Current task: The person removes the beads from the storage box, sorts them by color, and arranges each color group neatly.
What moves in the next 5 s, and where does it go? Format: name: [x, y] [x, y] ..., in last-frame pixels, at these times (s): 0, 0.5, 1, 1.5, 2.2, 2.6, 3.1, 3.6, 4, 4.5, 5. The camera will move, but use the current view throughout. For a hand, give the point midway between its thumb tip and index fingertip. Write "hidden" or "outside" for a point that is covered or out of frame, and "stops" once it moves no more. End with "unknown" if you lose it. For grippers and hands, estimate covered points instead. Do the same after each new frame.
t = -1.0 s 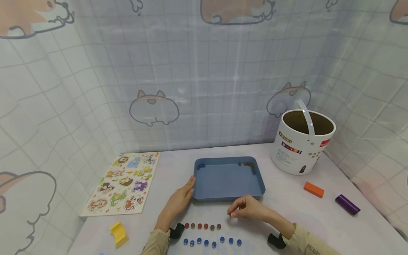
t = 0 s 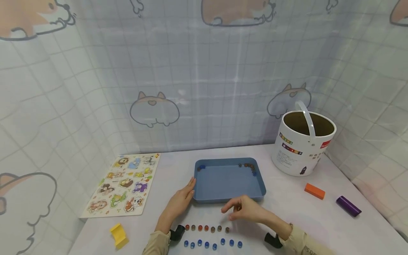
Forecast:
blue glass bead: hidden hidden hidden hidden [200, 169] [202, 167] [220, 162] [237, 208] [249, 236] [249, 243] [249, 243]
right hand: [220, 218] [212, 162] [200, 159] [199, 165] [194, 170] [197, 167] [215, 162] [233, 208] [245, 237] [241, 242] [239, 191]

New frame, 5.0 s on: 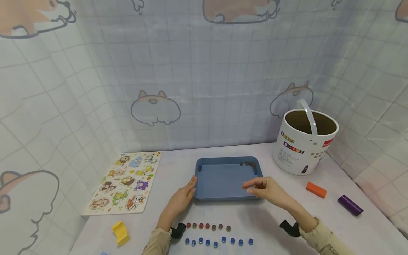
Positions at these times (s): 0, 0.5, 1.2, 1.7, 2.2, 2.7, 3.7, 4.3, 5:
reddish-brown glass bead: hidden hidden hidden [200, 170] [205, 161] [226, 174] [236, 227] stops
right hand: [240, 190] [219, 158] [195, 168] [193, 172] [200, 161] [221, 175] [231, 230] [232, 207] [224, 146]

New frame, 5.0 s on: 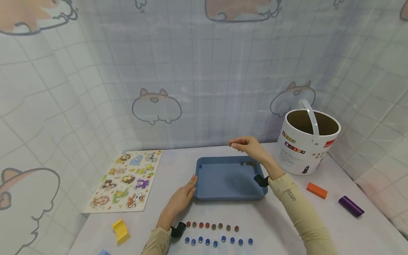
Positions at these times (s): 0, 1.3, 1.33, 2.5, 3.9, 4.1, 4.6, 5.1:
blue glass bead: [200, 166] [201, 167] [201, 167] [256, 194] [259, 247] stops
right hand: [225, 146] [195, 168] [195, 167] [251, 196] [244, 177] [235, 164] [232, 160] [233, 159]

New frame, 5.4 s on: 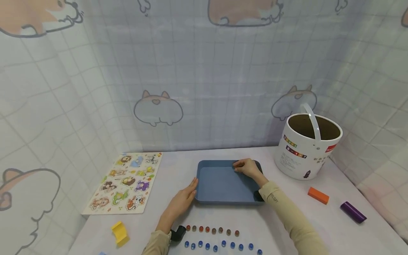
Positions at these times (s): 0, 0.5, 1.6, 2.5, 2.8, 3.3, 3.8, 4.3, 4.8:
reddish-brown glass bead: hidden [238, 168] [245, 210] [242, 231] stops
right hand: [229, 167] [233, 169] [240, 212] [237, 230] [241, 196] [240, 162] [239, 165] [237, 170] [236, 172]

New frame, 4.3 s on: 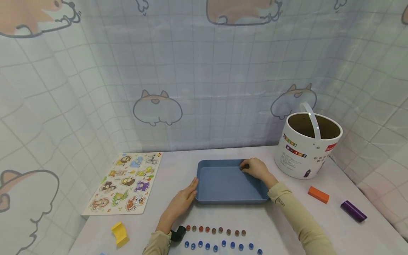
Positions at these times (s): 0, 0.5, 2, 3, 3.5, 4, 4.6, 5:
red glass bead: hidden [242, 169] [252, 227] [248, 232] stops
right hand: [236, 170] [236, 172] [248, 229] [243, 227] [249, 185] [237, 170] [239, 165] [233, 170]

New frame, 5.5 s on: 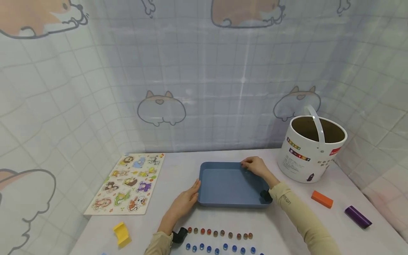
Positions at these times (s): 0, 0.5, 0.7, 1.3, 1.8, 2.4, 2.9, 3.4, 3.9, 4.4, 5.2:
red glass bead: [251, 235] [251, 235] [251, 235] [251, 235] [251, 235] [250, 238] [248, 246] stops
reddish-brown glass bead: hidden hidden [242, 167] [254, 173] [259, 221] [254, 235] stops
right hand: [238, 165] [234, 174] [234, 169] [248, 175] [253, 222] [248, 238] [258, 204] [250, 169] [240, 163] [237, 169] [241, 169]

